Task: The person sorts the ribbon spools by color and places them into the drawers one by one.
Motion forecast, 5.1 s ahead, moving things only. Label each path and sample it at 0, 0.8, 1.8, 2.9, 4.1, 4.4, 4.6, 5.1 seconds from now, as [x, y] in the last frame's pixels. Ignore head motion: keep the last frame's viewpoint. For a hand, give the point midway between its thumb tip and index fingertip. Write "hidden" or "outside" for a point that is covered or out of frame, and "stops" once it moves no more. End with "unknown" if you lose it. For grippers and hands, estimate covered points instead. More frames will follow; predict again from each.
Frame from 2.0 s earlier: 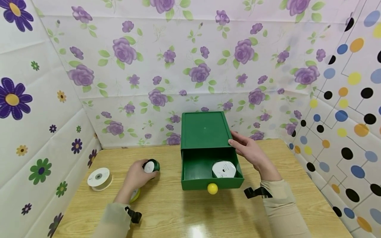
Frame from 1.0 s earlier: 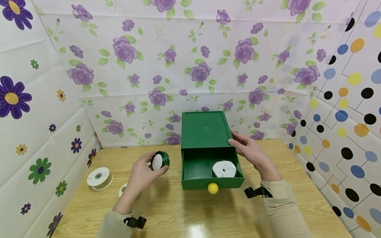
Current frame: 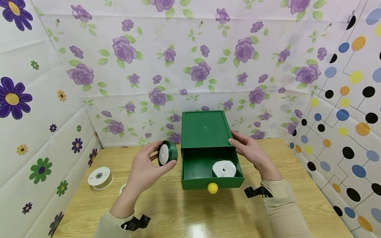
dark green ribbon spool: [167, 153] [186, 156] [199, 159] [197, 165] [197, 170] stops
left hand: [169, 151] [187, 153] [200, 158] [199, 165] [197, 169] stops

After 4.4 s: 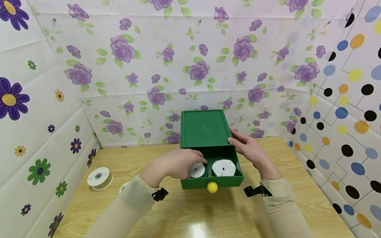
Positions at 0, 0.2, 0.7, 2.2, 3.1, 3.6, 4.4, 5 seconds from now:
left hand: [196, 168] [196, 168] [196, 167] [204, 160] [193, 173] [201, 189] [212, 190] [212, 186]

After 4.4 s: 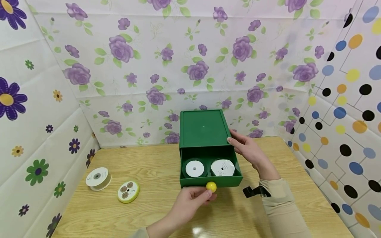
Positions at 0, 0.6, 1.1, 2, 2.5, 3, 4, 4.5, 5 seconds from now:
green top drawer with yellow knob: [210, 171] [210, 170] [210, 169] [209, 165] [209, 163] [209, 160] [207, 155] stops
left hand: [211, 190] [211, 186] [210, 184] [210, 177] [209, 174] [210, 168] [208, 160] [207, 157] [207, 156]

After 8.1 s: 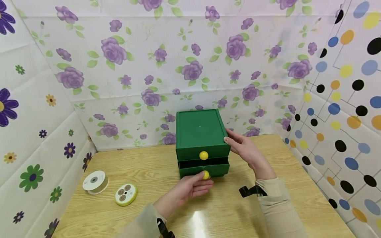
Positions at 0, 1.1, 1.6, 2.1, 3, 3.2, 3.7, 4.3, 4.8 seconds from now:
green middle drawer with yellow knob: [204, 169] [206, 176] [206, 177] stops
left hand: [205, 174] [207, 189] [208, 191] [208, 195] [201, 203] [191, 205] [162, 190] [135, 188] [128, 191]

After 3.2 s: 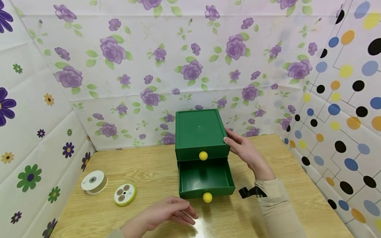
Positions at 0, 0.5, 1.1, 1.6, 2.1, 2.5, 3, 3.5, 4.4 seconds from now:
left hand: [190, 206] [161, 191] [134, 188] [127, 191] [130, 193] [130, 191] [131, 193] [132, 193] [134, 195]

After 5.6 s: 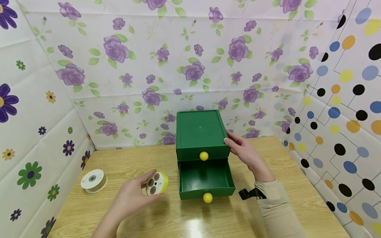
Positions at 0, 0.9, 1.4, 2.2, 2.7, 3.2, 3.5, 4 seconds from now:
yellow ribbon spool: [157, 184] [194, 174] [201, 172] [207, 176] stops
left hand: [160, 180] [195, 172] [203, 171] [207, 176] stops

